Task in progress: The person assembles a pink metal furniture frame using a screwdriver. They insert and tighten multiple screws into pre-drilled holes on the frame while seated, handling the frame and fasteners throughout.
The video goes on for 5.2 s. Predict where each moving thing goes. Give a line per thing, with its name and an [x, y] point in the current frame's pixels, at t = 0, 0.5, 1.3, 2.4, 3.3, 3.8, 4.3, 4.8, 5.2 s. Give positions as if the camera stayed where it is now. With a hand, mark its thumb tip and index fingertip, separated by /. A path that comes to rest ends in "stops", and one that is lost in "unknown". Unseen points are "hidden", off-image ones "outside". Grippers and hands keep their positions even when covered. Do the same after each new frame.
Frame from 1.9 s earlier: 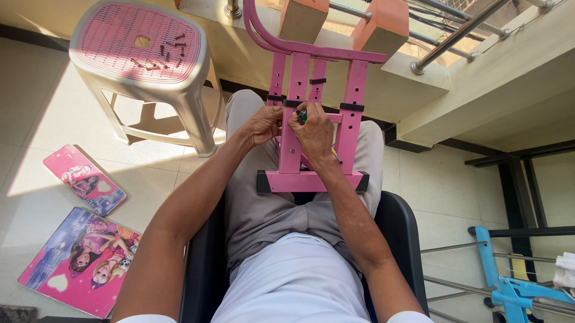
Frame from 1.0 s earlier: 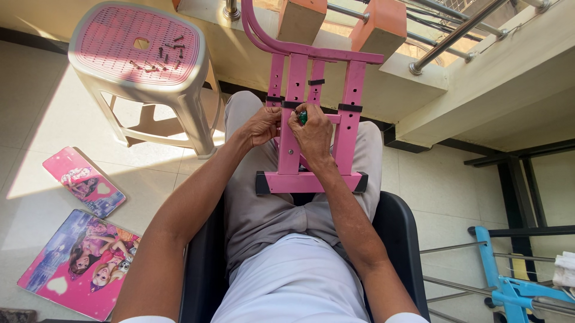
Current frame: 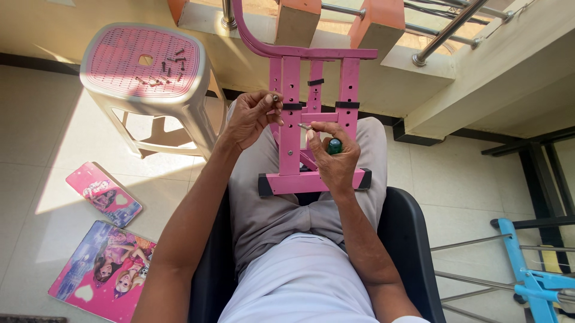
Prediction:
green-handled screwdriver: [333, 148] [349, 170] [346, 172] [343, 171] [343, 170] [336, 173] stops
small metal bolt: [304, 127] [327, 140] [326, 143] [323, 143] [324, 145] stops
small metal nut: [275, 98] [316, 134] [319, 138] [317, 139] [319, 141] [320, 145] stops
left hand: [267, 98]/[279, 100] [310, 132]/[320, 132] [313, 138]/[322, 138] [313, 141]/[321, 136] [314, 143]/[321, 137] [319, 149]/[322, 139] stops
right hand: [309, 134]/[313, 126] [326, 149]/[335, 141] [325, 152]/[332, 145] [325, 151]/[329, 147] [324, 151]/[329, 145] [329, 150]/[322, 147] stops

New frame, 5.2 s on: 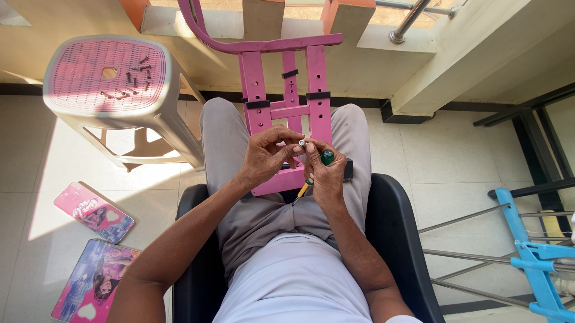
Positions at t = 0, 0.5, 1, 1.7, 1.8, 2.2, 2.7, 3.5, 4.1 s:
green-handled screwdriver: [319, 169] [319, 169] [318, 169] [316, 170] [317, 170] [315, 169] [322, 171] [324, 164] [360, 122]
small metal bolt: [304, 144] [303, 145] [303, 146] [300, 144] [301, 145] [298, 144] [182, 90] [100, 101] hidden
small metal nut: [302, 143] [302, 144] [301, 144] [298, 143] [299, 144] [295, 142] [178, 87] hidden hidden
left hand: [298, 148]/[301, 137] [298, 149]/[302, 137] [297, 148]/[302, 138] [297, 147]/[303, 134] [293, 144]/[303, 135] [295, 144]/[302, 139] [171, 86]/[179, 85] [94, 93]/[100, 105] [169, 82]/[176, 95]
right hand: [309, 146]/[301, 143] [309, 148]/[301, 145] [309, 147]/[301, 146] [306, 148]/[300, 146] [308, 148]/[301, 146] [306, 147]/[299, 145] [310, 147]/[304, 147] [309, 143]/[307, 145] [334, 111]/[344, 109]

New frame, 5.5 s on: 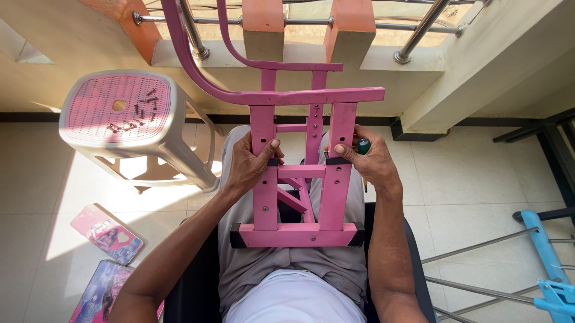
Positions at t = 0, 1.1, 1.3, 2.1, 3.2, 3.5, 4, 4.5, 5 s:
pink metal furniture base frame: [300, 193] [311, 184] stops
pink curved two-pronged support: [271, 98] [286, 36] [291, 19] [201, 68] [104, 306] [136, 311] outside [141, 319] [131, 308]
green-handled screwdriver: [364, 154] [379, 104] [388, 98] [341, 143] [298, 180] [299, 185] [301, 194] [304, 202] [265, 204]
left hand: [277, 141]/[276, 143] [284, 83]/[285, 84] [286, 75]/[286, 69] [191, 145]/[203, 133] [95, 304]/[99, 302] [125, 303]/[124, 303] [131, 316]/[132, 317] [129, 312]/[131, 317] [110, 222]/[119, 211]
right hand: [335, 148]/[335, 134] [353, 90]/[351, 87] [363, 79]/[359, 70] [301, 134]/[302, 117] [275, 187]/[280, 176] [321, 180]/[314, 173] [308, 197]/[304, 190] [292, 213]/[287, 203] [283, 190]/[284, 197]

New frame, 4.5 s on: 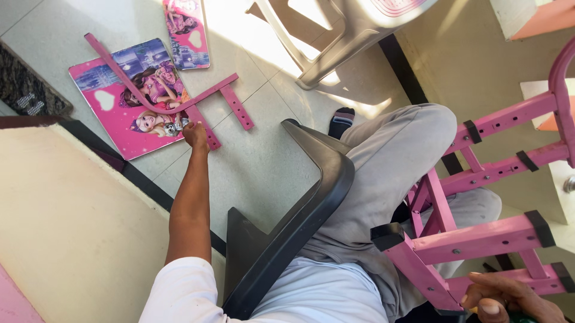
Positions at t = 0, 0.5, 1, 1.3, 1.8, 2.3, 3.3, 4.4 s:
pink metal furniture base frame: [458, 220] [458, 220] [458, 220] [434, 200] [446, 164] [435, 181] [428, 182] [422, 169]
pink curved two-pronged support: [184, 106] [298, 165] stops
green-handled screwdriver: [521, 319] outside [538, 281] [530, 204] outside [549, 168] [541, 166] hidden
black smartphone: hidden hidden hidden hidden [363, 236] [357, 266] [361, 260] [366, 240]
left hand: [201, 113]/[198, 119] [459, 213]/[450, 184] [543, 295]/[534, 285] [529, 223]/[504, 200] [527, 174]/[508, 156] [531, 194]/[511, 174] [526, 194]/[503, 169] [478, 192]/[445, 166]
right hand: [489, 299]/[482, 275] outside outside [533, 298]/[527, 297] [359, 226]/[366, 243] [348, 252]/[356, 274] [353, 251]/[360, 269] [354, 237]/[365, 247]

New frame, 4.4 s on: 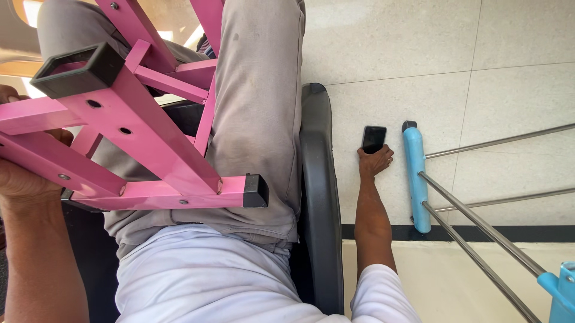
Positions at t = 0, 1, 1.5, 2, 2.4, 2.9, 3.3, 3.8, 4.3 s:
pink metal furniture base frame: [121, 112] [162, 110] [207, 97] [223, 67] [249, 97] [261, 102] [266, 102] [266, 101] [226, 91]
green-handled screwdriver: hidden hidden outside outside [46, 150] [50, 174] [59, 170] [48, 171] outside
black smartphone: [374, 141] [386, 129] hidden hidden hidden hidden hidden hidden hidden
left hand: outside/[29, 130] [39, 111]/[82, 96] [15, 129]/[56, 102] [71, 123]/[35, 85] [109, 201]/[72, 154] [120, 224]/[72, 183] [124, 223]/[79, 182] [115, 224]/[70, 183] [58, 275]/outside
right hand: [358, 150]/[384, 146] [395, 134]/[415, 134] [398, 34]/[406, 24] [250, 55]/[263, 35] outside outside outside outside outside

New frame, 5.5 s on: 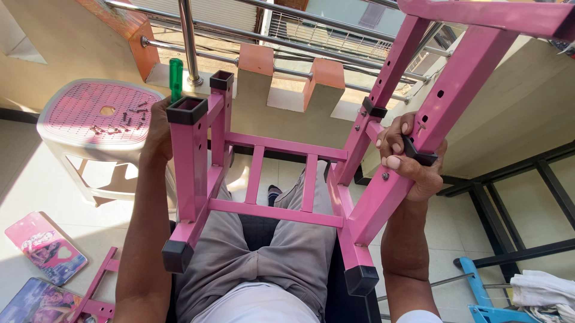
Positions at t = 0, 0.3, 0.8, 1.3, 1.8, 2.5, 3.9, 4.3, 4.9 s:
pink metal furniture base frame: [280, 175] [288, 166] [293, 156] [289, 177] [284, 178] [281, 175] [274, 170] stops
green-handled screwdriver: [176, 88] [56, 113] [248, 168] [243, 173] [236, 169] [235, 163] [232, 156] stops
left hand: [201, 111]/[197, 100] [90, 96]/[99, 116] [285, 187]/[275, 177] [267, 182]/[263, 180] [257, 177]/[254, 177] [255, 168]/[252, 171] [249, 163]/[245, 167] stops
right hand: [397, 160]/[405, 130] [351, 158]/[373, 141] [276, 130]/[303, 127] [247, 137]/[276, 140] [237, 138]/[264, 140] [237, 131]/[263, 136] [304, 166]/[303, 174] [302, 164]/[301, 174] [304, 165]/[302, 169]

